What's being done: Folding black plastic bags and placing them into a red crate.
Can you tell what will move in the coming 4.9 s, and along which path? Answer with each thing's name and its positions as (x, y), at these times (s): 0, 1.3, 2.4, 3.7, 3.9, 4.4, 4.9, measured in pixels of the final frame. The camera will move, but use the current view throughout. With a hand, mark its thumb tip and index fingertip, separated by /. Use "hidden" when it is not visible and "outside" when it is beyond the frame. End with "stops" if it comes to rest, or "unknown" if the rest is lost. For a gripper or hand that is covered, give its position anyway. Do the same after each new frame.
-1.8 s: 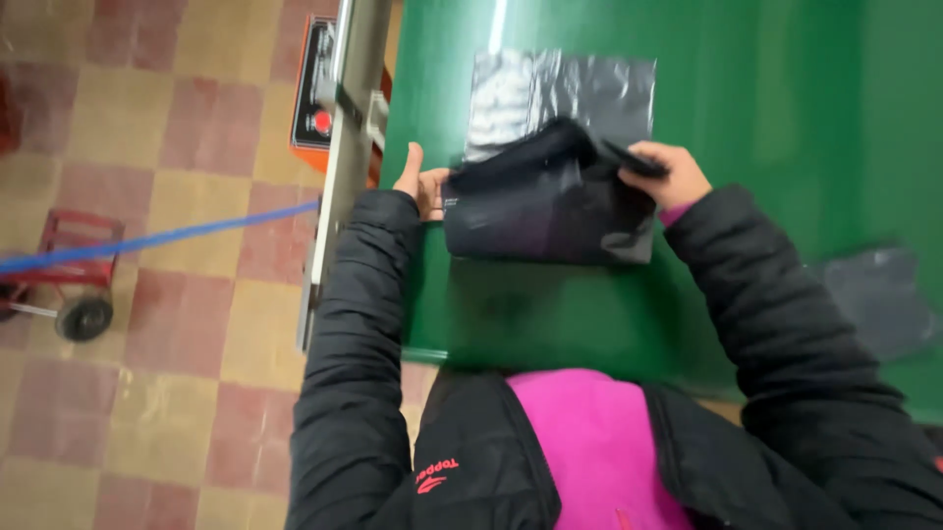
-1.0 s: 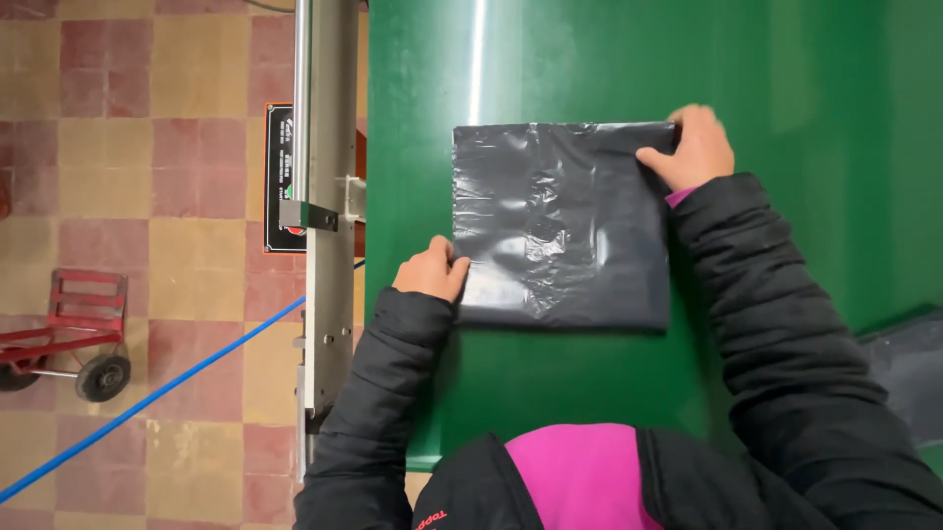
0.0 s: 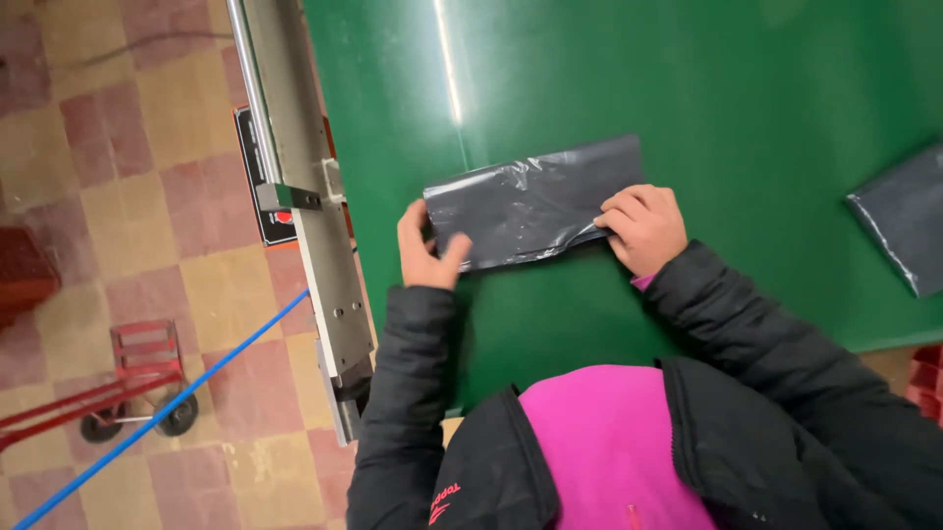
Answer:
black plastic bag: (533, 203) (698, 148) outside outside outside outside outside
black plastic bag: (906, 218) (906, 218) outside hidden hidden hidden hidden
left hand: (463, 238)/(430, 203) (704, 116)/(688, 108) outside outside outside (923, 297)/outside outside
right hand: (611, 229)/(602, 221) (720, 173)/(728, 159) outside outside outside outside outside

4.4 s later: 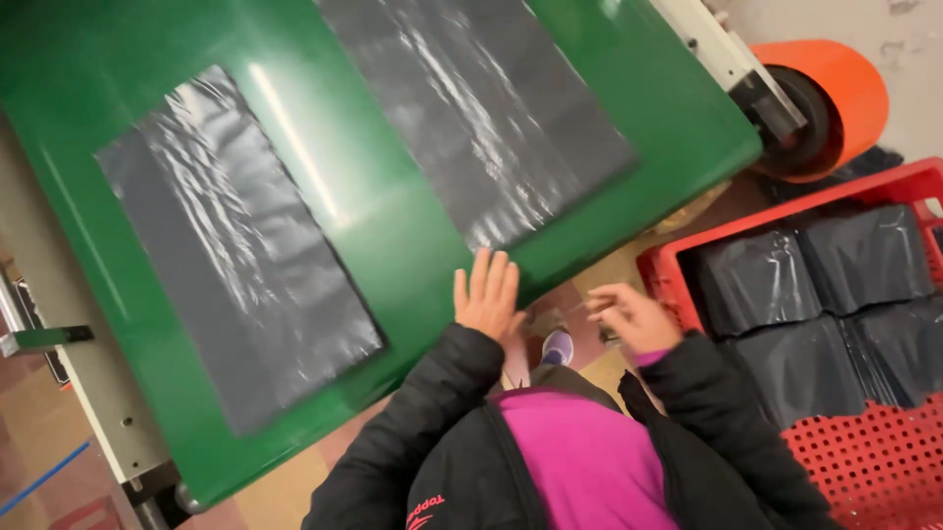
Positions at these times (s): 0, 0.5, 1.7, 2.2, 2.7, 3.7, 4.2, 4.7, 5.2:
black plastic bag: (471, 96) (488, 227) (468, 212) (470, 204) (458, 254) (479, 307) (469, 308) (524, 345) (524, 345)
black plastic bag: (239, 250) (239, 250) (239, 250) (239, 250) (239, 250) (239, 250) (239, 250) (239, 250) (266, 409)
left hand: (521, 315)/(510, 262) (517, 368)/(523, 356) (400, 219)/(392, 221) (455, 207)/(498, 217) (398, 254)/(409, 253) (470, 328)/(467, 333) (429, 304)/(406, 298) outside outside
right hand: (605, 313)/(593, 294) (630, 300)/(632, 280) (528, 184)/(527, 159) (510, 157)/(501, 143) (501, 249)/(485, 241) (493, 364)/(468, 346) (518, 317)/(517, 304) (426, 472)/(423, 464) (420, 497)/(421, 475)

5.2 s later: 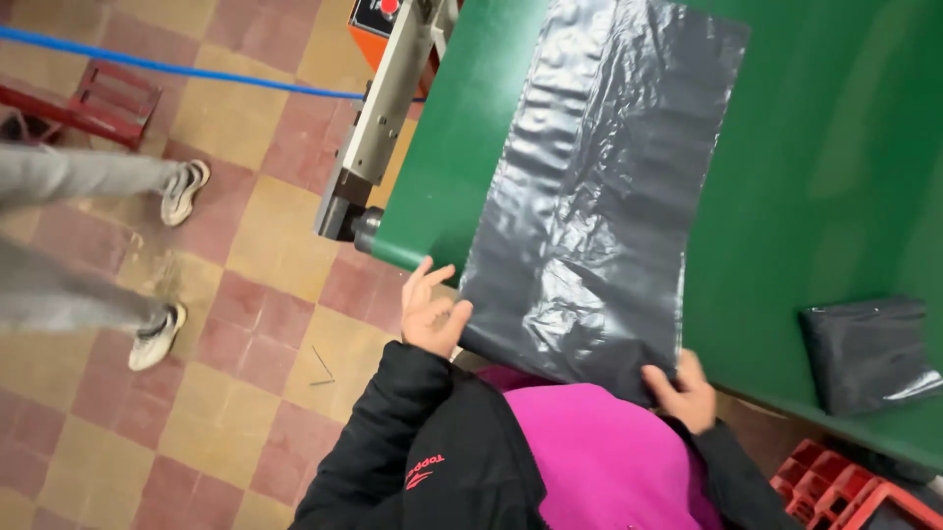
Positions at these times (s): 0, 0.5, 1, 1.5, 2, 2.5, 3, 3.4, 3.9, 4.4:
black plastic bag: (869, 355) (869, 355) (869, 355) (869, 355) (869, 355) (869, 355) (869, 355) (869, 355) outside outside
black plastic bag: (604, 199) (670, 154) (643, 175) (644, 160) (664, 147) (701, 152) (706, 169) (769, 185) (926, 248) (928, 269)
left hand: (463, 302)/(448, 309) (590, 89)/(599, 81) (592, 111)/(592, 86) (638, 136)/(630, 113) (597, 90)/(592, 79) (625, 197)/(628, 191) (704, 133)/(686, 121) (812, 146)/(810, 129) outside outside
right hand: (648, 371)/(651, 357) (850, 165)/(783, 147) (744, 109)/(775, 77) (715, 96)/(731, 80) (727, 182)/(734, 165) (670, 206)/(671, 171) (738, 191)/(727, 181) (808, 210)/(817, 208) outside outside

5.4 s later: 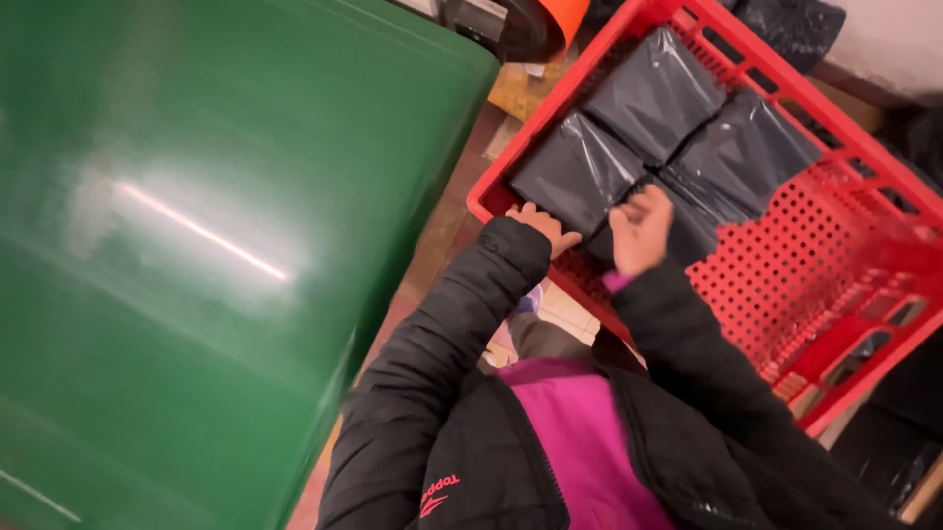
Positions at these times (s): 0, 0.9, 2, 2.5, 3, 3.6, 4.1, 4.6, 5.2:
black plastic bag: (575, 174) (546, 208) hidden hidden hidden hidden hidden hidden hidden
black plastic bag: hidden (40, 485) outside (37, 485) (98, 435) (77, 449) (53, 467) outside (106, 397)
left hand: (575, 241)/(547, 240) (492, 347)/(479, 314) outside outside (58, 464)/(58, 460) (67, 462)/(38, 463) (26, 499)/(79, 447) (81, 525)/(32, 523) (141, 407)/(155, 402)
right hand: (614, 207)/(630, 186) (534, 196)/(530, 165) (396, 500)/(401, 482) (97, 346)/(92, 370) (120, 322)/(123, 308) (128, 351)/(117, 323) (114, 434)/(93, 436) (122, 436)/(102, 439) (192, 403)/(181, 399)

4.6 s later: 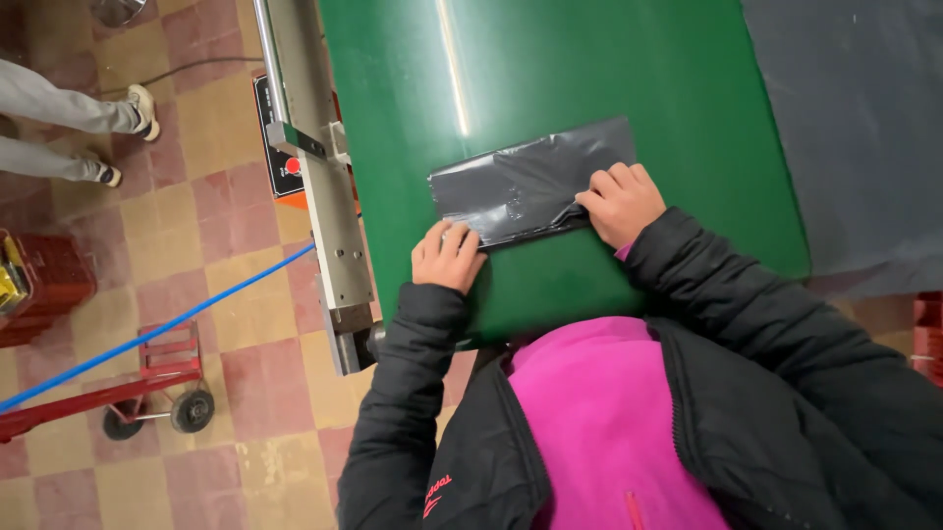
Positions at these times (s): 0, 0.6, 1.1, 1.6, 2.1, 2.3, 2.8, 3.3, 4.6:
black plastic bag: (533, 184) (572, 166) (584, 157) (585, 135) stops
black plastic bag: (858, 132) (858, 132) (858, 132) (799, 48) (764, 87) (721, 91) (748, 89) (763, 78) (755, 110)
left hand: (479, 255)/(470, 228) (532, 193)/(530, 196) (573, 168)/(540, 153) (780, 202)/(798, 186) (679, 79)/(675, 91) (634, 61)/(621, 66) (689, 72)/(668, 50) (590, 100)/(644, 88) (730, 94)/(703, 82)
right hand: (591, 208)/(582, 199) (584, 218)/(567, 209) (682, 272)/(653, 271) (808, 245)/(793, 222) (893, 46)/(900, 26) (787, 20)/(821, 22) (776, 12)/outside (865, 64)/(861, 57) (774, 136)/(770, 130)

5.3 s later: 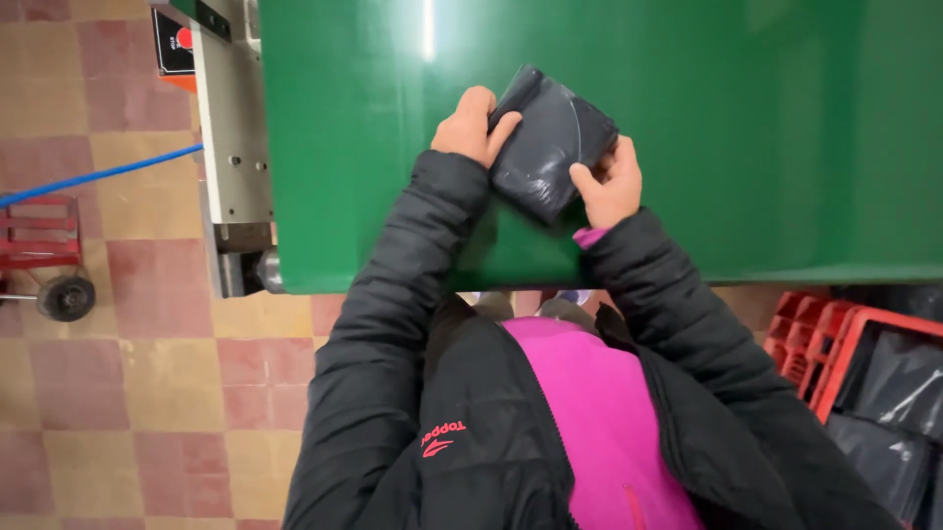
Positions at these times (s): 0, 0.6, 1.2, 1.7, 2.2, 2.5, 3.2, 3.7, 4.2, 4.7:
black plastic bag: (557, 159) (620, 196) outside hidden hidden hidden hidden hidden hidden hidden
black plastic bag: (548, 144) (587, 179) outside outside outside outside hidden hidden hidden hidden
black plastic bag: hidden hidden hidden hidden outside outside (820, 191) (714, 228) (680, 203) (676, 201)
left hand: (517, 115)/(489, 109) (560, 149)/(550, 129) outside (901, 432)/(935, 426) (847, 423)/(872, 415) (755, 393)/(771, 377) (700, 332)/(718, 323) (646, 169)/(630, 189) (596, 142)/(575, 147) (605, 167)/(591, 125)
right hand: (575, 167)/(593, 132) (605, 207)/(678, 139) outside outside outside outside (763, 361)/(807, 309) (855, 217)/(872, 205) (774, 130)/(782, 121) (738, 134)/(748, 112)

